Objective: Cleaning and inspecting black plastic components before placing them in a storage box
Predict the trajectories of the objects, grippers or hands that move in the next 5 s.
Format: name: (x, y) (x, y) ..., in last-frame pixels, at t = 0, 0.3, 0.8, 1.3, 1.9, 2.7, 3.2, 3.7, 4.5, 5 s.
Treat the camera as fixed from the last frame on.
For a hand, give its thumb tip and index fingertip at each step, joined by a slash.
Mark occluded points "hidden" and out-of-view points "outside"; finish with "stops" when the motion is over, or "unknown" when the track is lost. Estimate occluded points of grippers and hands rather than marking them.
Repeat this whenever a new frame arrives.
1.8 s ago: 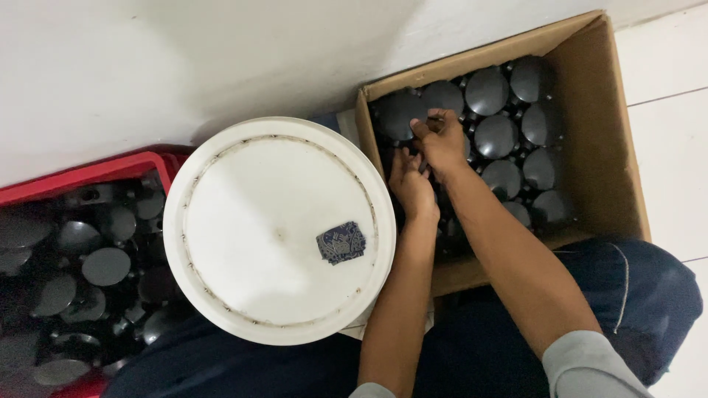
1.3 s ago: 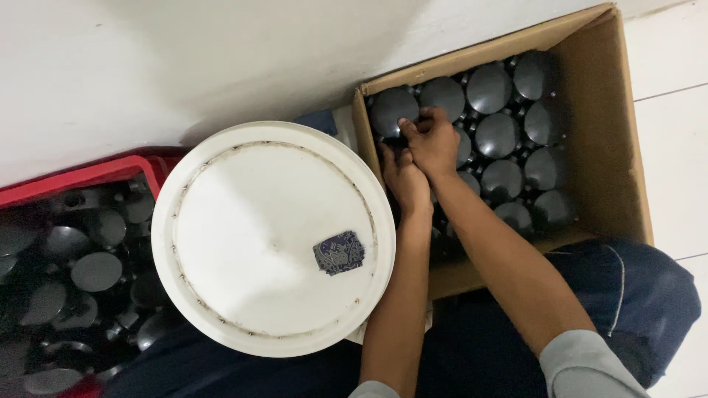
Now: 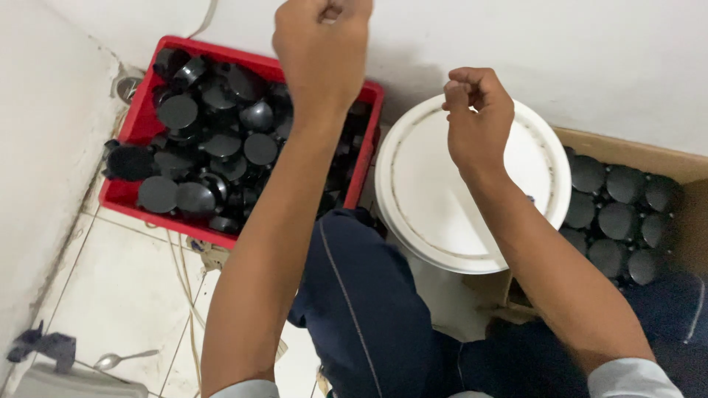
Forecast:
black round plastic junction box: hidden hidden hidden hidden hidden hidden (184, 156) (224, 136) (484, 124) (488, 171)
left hand: (326, 22)/(312, 52) (176, 133)/(189, 130) (128, 137)/(111, 135) (171, 125)/(154, 117) (248, 154)/(229, 137) (166, 147)/(148, 164) (210, 158)/(177, 140) (249, 136)/(199, 116) (478, 176)/(489, 64) (483, 210)/(481, 127)
right hand: (455, 87)/(449, 80) (310, 104)/(308, 101) (191, 89)/(182, 68) (192, 103)/(202, 107) (219, 144)/(226, 132) (178, 134)/(183, 123) (237, 167)/(231, 150) (258, 139)/(248, 111) (514, 149)/(518, 106) (519, 214)/(512, 211)

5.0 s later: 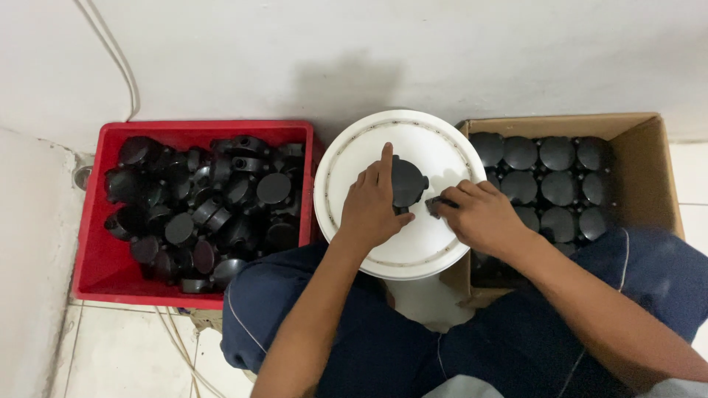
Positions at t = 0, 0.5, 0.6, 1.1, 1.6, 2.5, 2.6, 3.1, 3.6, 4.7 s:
black round plastic junction box: (405, 184) (413, 194) (421, 195) (418, 195) (417, 196) (413, 197) (418, 193) (422, 195) (427, 187) (421, 195)
small dark blue patterned cloth: (440, 206) (454, 186) (451, 179) (427, 194) (425, 195) (414, 166) (411, 181) (465, 184) (469, 176) (442, 181)
left hand: (411, 219)/(387, 147) (428, 229)/(385, 162) (434, 233)/(393, 161) (425, 233)/(387, 159) (424, 230)/(384, 159) (424, 233)/(381, 159) (420, 233)/(380, 158) (432, 241)/(418, 169) (419, 202)/(414, 172) (423, 206)/(414, 177)
right hand: (449, 213)/(442, 211) (457, 190)/(456, 181) (458, 183)/(451, 177) (442, 213)/(429, 205) (436, 214)/(425, 207) (422, 190)/(409, 181) (416, 203)/(405, 198) (485, 189)/(471, 180) (466, 184)/(467, 169) (450, 192)/(435, 182)

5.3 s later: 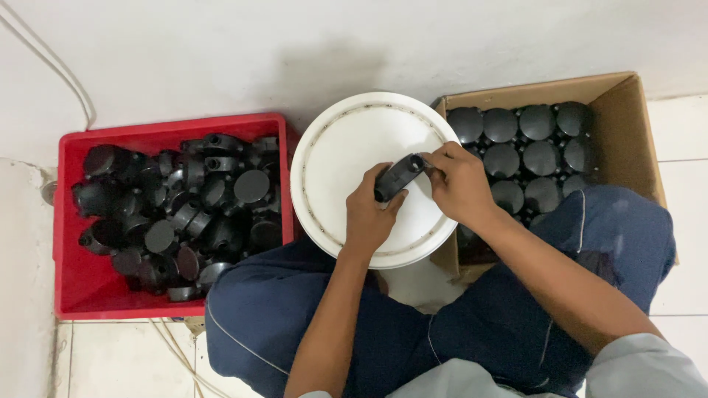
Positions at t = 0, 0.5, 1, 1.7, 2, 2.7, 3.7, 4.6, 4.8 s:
black round plastic junction box: (399, 177) (407, 178) (408, 177) (405, 176) (406, 177) stops
small dark blue patterned cloth: (427, 164) (421, 168) (433, 187) (428, 198) (418, 189) (464, 158) (466, 151) (471, 161) (454, 171)
left hand: (405, 192)/(389, 163) (403, 193)/(398, 161) (401, 195)/(396, 162) (403, 189)/(394, 161) (405, 191)/(398, 161) (404, 193)/(397, 162) (417, 193)/(398, 167) (417, 183)/(386, 158) (415, 187)/(375, 156)
right hand: (436, 169)/(422, 157) (430, 176)/(418, 167) (439, 188)/(425, 182) (434, 198)/(421, 192) (431, 197)/(416, 189) (468, 159)/(454, 146) (471, 151)/(460, 141) (472, 154)/(464, 150) (451, 164)/(444, 158)

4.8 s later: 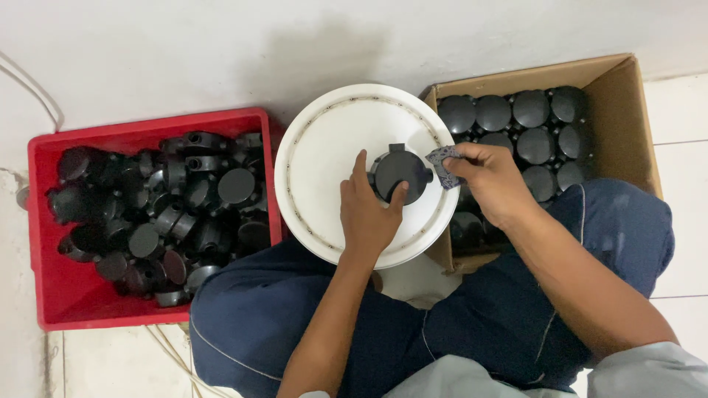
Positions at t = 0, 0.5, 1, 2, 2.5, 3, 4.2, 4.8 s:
black round plastic junction box: (399, 176) (385, 176) (389, 176) (393, 172) (392, 170) (392, 171) (380, 162) (473, 171)
small dark blue patterned cloth: (445, 166) (409, 168) (373, 169) (413, 170) (411, 165) (413, 163) (409, 217) (412, 218)
left hand: (405, 185)/(362, 153) (407, 196)/(348, 145) (399, 195)/(351, 146) (407, 198)/(357, 150) (408, 197)/(359, 149) (408, 196)/(358, 149) (402, 186)/(365, 143) (439, 172)/(471, 166)
right hand: (442, 159)/(434, 153) (393, 172)/(381, 166) (383, 184)/(369, 175) (429, 182)/(407, 176) (428, 177)/(407, 172) (429, 180)/(407, 173) (417, 223)/(404, 216) (503, 192)/(510, 161)

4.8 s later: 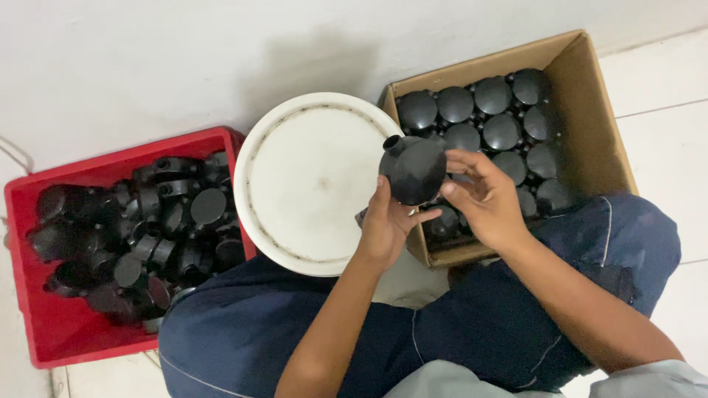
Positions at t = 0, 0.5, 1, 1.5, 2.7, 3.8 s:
black round plastic junction box: (415, 169) (478, 157) (451, 147) (432, 152) (427, 148) hidden
left hand: (379, 174)/(414, 164) (465, 174)/(455, 165) (441, 176)/(424, 171) (431, 171)/(412, 170) (438, 163)/(423, 161) (140, 153)/(155, 162)
right hand: (446, 187)/(450, 155) (495, 159)/(501, 138) (444, 159)/(463, 146) (430, 163)/(451, 150) (439, 169)/(446, 166) (356, 135)/(350, 122)

